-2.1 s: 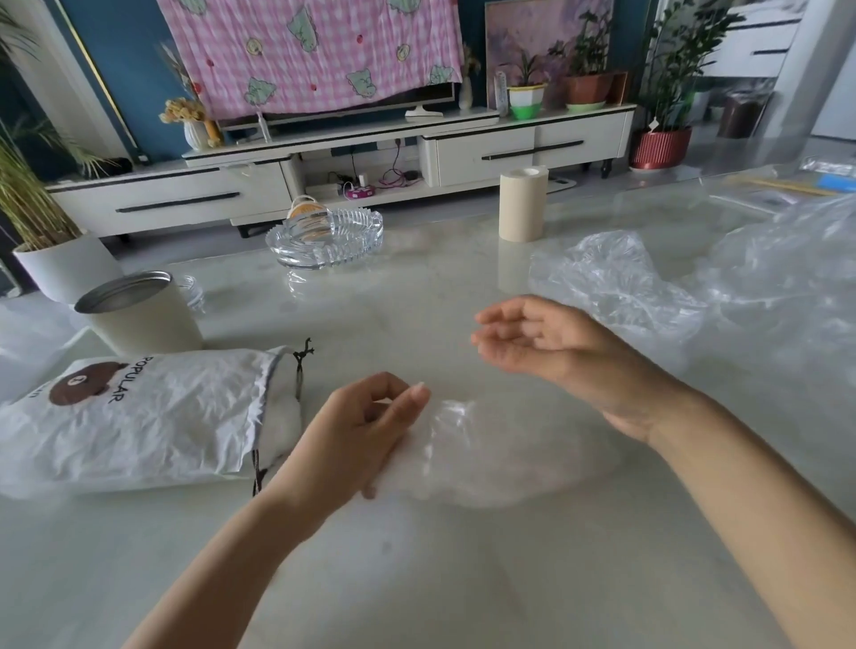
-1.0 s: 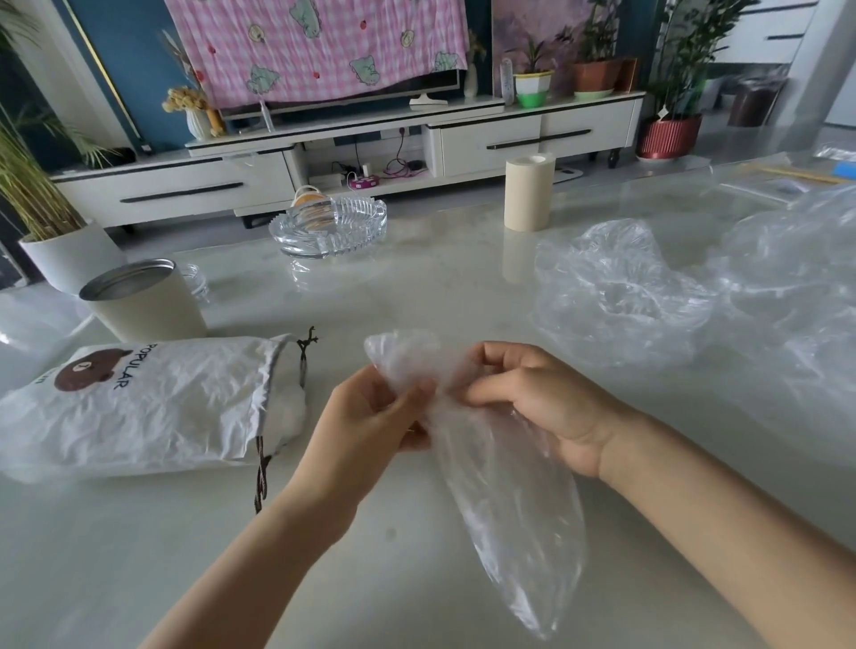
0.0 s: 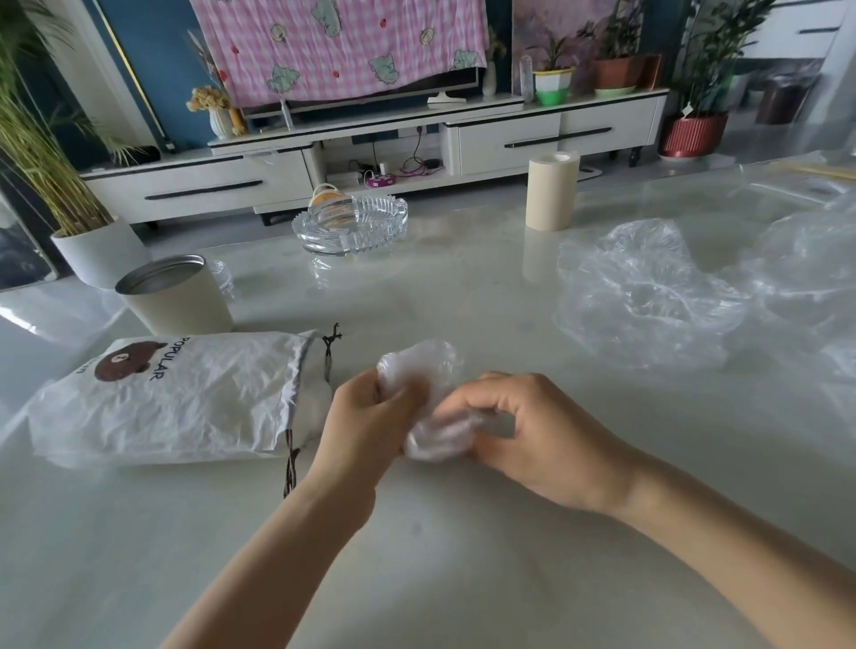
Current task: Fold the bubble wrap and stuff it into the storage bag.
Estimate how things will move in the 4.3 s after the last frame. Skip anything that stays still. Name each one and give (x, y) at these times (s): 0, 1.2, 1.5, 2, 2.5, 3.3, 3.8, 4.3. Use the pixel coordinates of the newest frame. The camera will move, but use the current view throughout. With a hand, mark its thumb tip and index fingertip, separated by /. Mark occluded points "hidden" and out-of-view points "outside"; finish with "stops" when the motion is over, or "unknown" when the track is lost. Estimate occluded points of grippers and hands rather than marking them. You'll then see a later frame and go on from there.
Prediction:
white drawstring storage bag with bear print: (179, 397) (179, 397) (179, 397) (179, 397) (179, 397) (405, 368) (300, 377) (214, 400)
clear plastic wrap piece: (431, 401) (455, 391) (468, 413) (443, 419) (452, 398) (494, 395) hidden hidden
clear plastic wrap piece: (639, 305) (639, 305) (639, 305) (639, 305) (639, 305) (639, 305) (639, 305) (591, 296)
left hand: (429, 393)/(436, 395) (423, 370)/(456, 377) (447, 417)/(463, 369) (437, 375)/(452, 365) (300, 369)/(238, 317) (504, 389)/(480, 331) (421, 395)/(386, 373) (498, 408)/(469, 322)
right hand: (431, 431)/(422, 437) (485, 386)/(492, 394) (495, 359)/(478, 369) (436, 438)/(446, 427) (457, 397)/(452, 395) (477, 369)/(485, 321) (566, 341)/(593, 287) (604, 340)/(588, 340)

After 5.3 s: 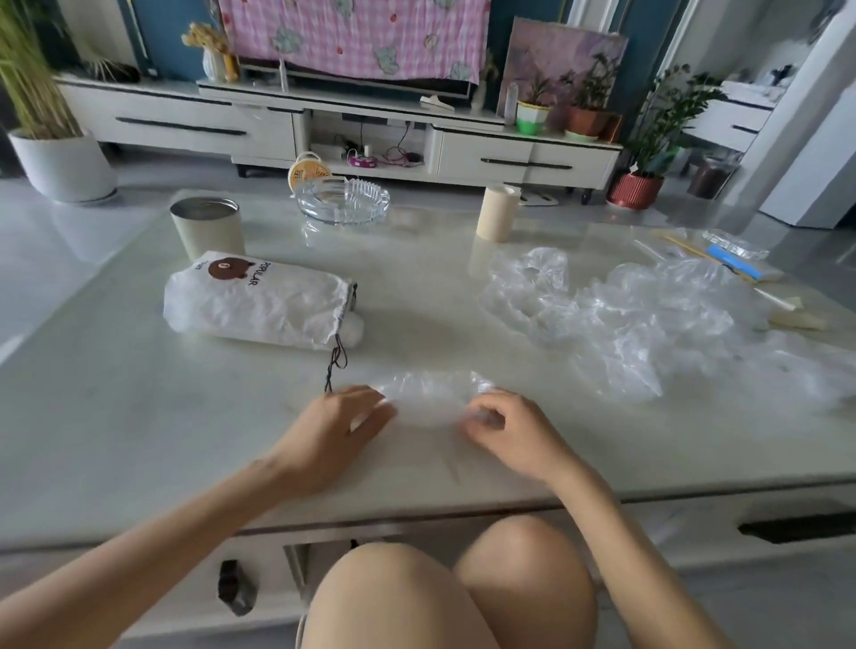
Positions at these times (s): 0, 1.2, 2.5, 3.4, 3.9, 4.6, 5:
clear plastic wrap piece: (431, 399) (411, 364) (390, 342) (410, 335) (413, 337) (411, 348) (408, 362)
left hand: (398, 403)/(379, 418) (392, 306)/(383, 299) (388, 328)/(400, 335) (404, 336)/(413, 332) (404, 339)/(412, 333) (405, 332)/(390, 319) (400, 332)/(404, 324)
right hand: (459, 422)/(474, 437) (394, 352)/(390, 351) (417, 358)/(409, 303) (426, 339)/(438, 351) (429, 352)/(438, 338) (463, 339)/(447, 328) (392, 366)/(414, 367)

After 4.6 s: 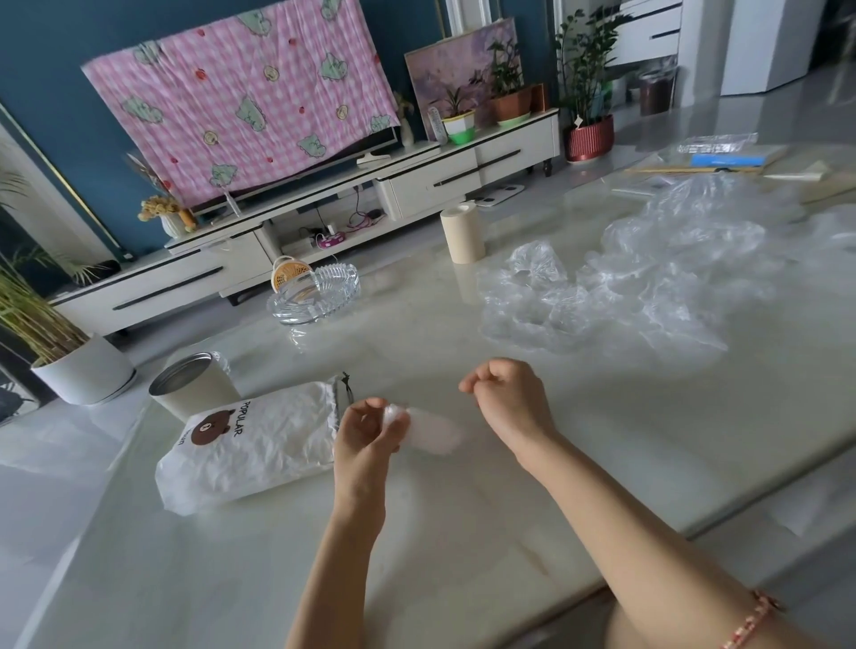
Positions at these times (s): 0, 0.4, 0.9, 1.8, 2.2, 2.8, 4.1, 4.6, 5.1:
white drawstring storage bag with bear print: (249, 444) (249, 444) (240, 448) (334, 403) (337, 396) (360, 388) (310, 410) stops
clear plastic wrap piece: (424, 430) (427, 447) (418, 408) (440, 417) (412, 429) hidden hidden hidden hidden
clear plastic wrap piece: (532, 314) (532, 314) (532, 314) (532, 314) (532, 314) (532, 314) (573, 468) (579, 447) (544, 450)
left hand: (410, 414)/(390, 406) (407, 413)/(407, 405) (352, 408)/(339, 383) (361, 408)/(370, 385) (359, 417)/(374, 396) (432, 428)/(436, 386) (528, 462)/(525, 433) (563, 426)/(561, 398) (554, 516)/(506, 412)
right hand: (476, 390)/(453, 388) (414, 458)/(436, 450) (420, 404)/(409, 404) (442, 421)/(450, 411) (425, 422)/(418, 416) (442, 384)/(445, 396) (677, 471)/(660, 515) (674, 428)/(622, 435) (567, 437)/(557, 388)

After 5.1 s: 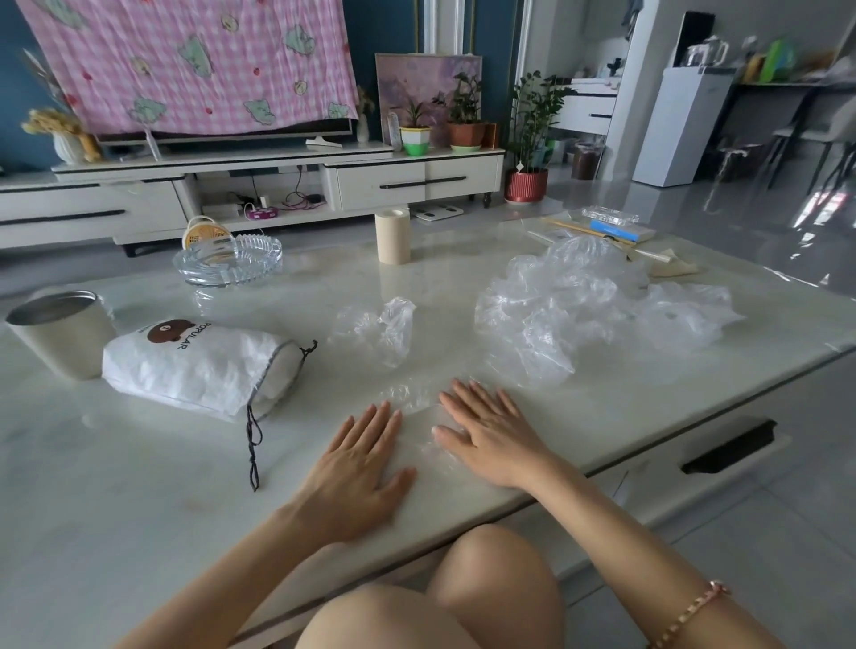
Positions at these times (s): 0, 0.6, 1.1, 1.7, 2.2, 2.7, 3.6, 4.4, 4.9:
clear plastic wrap piece: (421, 435) (430, 427) (423, 424) (439, 419) (432, 436) (406, 429) (369, 421) (370, 399) (366, 383)
left hand: (410, 475)/(393, 394) (399, 432)/(396, 435) (376, 393)/(368, 420) (392, 400)/(366, 412) (393, 388)/(386, 391) (358, 371)/(362, 382) (358, 384)/(359, 391) (372, 372)/(382, 382) (348, 390)/(363, 368)
right hand: (440, 422)/(442, 382) (456, 454)/(458, 434) (457, 380)/(485, 405) (504, 401)/(511, 402) (377, 410)/(380, 396) (378, 384)/(387, 395) (407, 373)/(371, 347) (366, 392)/(369, 410) (371, 378)/(393, 365)

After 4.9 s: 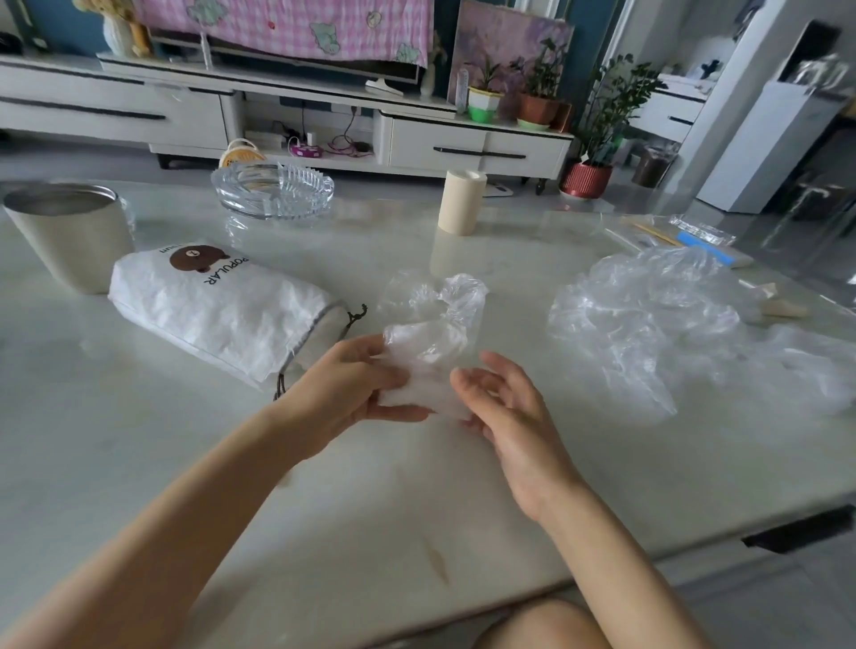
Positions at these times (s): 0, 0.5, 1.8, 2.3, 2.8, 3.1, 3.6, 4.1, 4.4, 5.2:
white drawstring storage bag with bear print: (225, 313) (225, 313) (225, 313) (225, 313) (230, 298) (252, 289) (247, 297) (257, 302) stops
clear plastic wrap piece: (425, 375) (440, 403) (419, 402) (420, 380) (338, 308) hidden hidden hidden hidden hidden
clear plastic wrap piece: (439, 302) (439, 302) (439, 302) (439, 302) (439, 302) (439, 302) (454, 302) (525, 454) (540, 421) (519, 451)
left hand: (406, 381)/(432, 360) (413, 385)/(442, 403) (424, 340)/(430, 373) (335, 338)/(312, 278) (310, 297)/(324, 278) (340, 315)/(353, 294) (372, 332)/(372, 318) (481, 415)/(484, 395) (496, 492)/(472, 379) (501, 460)/(493, 464)
right hand: (444, 376)/(463, 360) (455, 410)/(456, 410) (413, 418)/(421, 415) (425, 384)/(427, 396) (326, 321)/(332, 323) (351, 288)/(356, 286) (444, 321)/(473, 317) (527, 411)/(517, 394) (477, 421)/(461, 387) (540, 523)/(537, 448)

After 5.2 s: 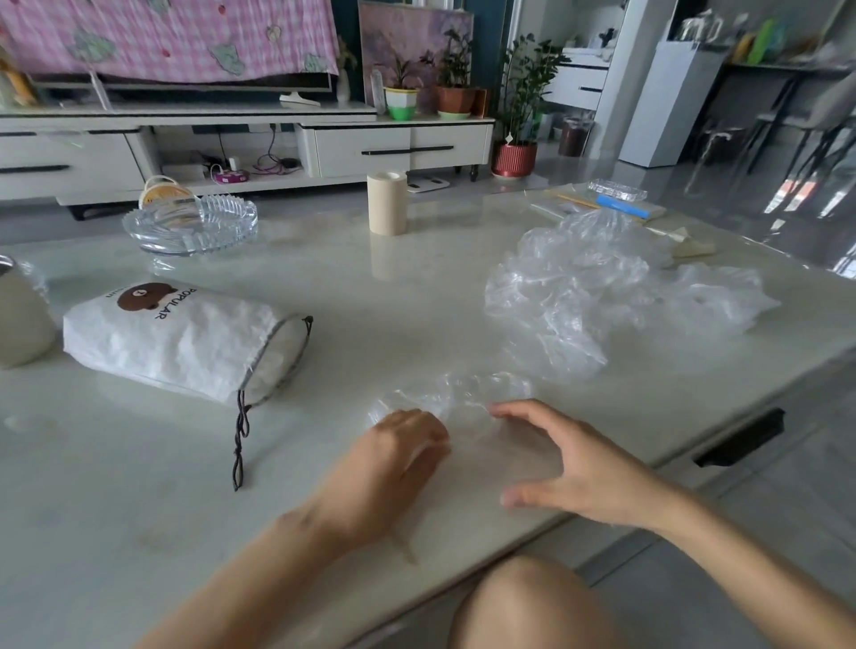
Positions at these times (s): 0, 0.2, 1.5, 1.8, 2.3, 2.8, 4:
clear plastic wrap piece: (461, 428) (457, 412) (399, 430) (386, 438) (357, 439) (344, 402) (402, 405)
left hand: (449, 440)/(445, 446) (421, 390)/(412, 417) (359, 326)/(353, 349) (383, 378)/(380, 388) (373, 375)/(397, 387) (374, 369)/(361, 404) (381, 394)/(407, 400)
right hand: (495, 488)/(483, 421) (496, 405)/(497, 410) (388, 370)/(392, 373) (385, 380)/(378, 366) (415, 386)/(386, 346) (334, 434)/(337, 442) (410, 413)/(418, 409)

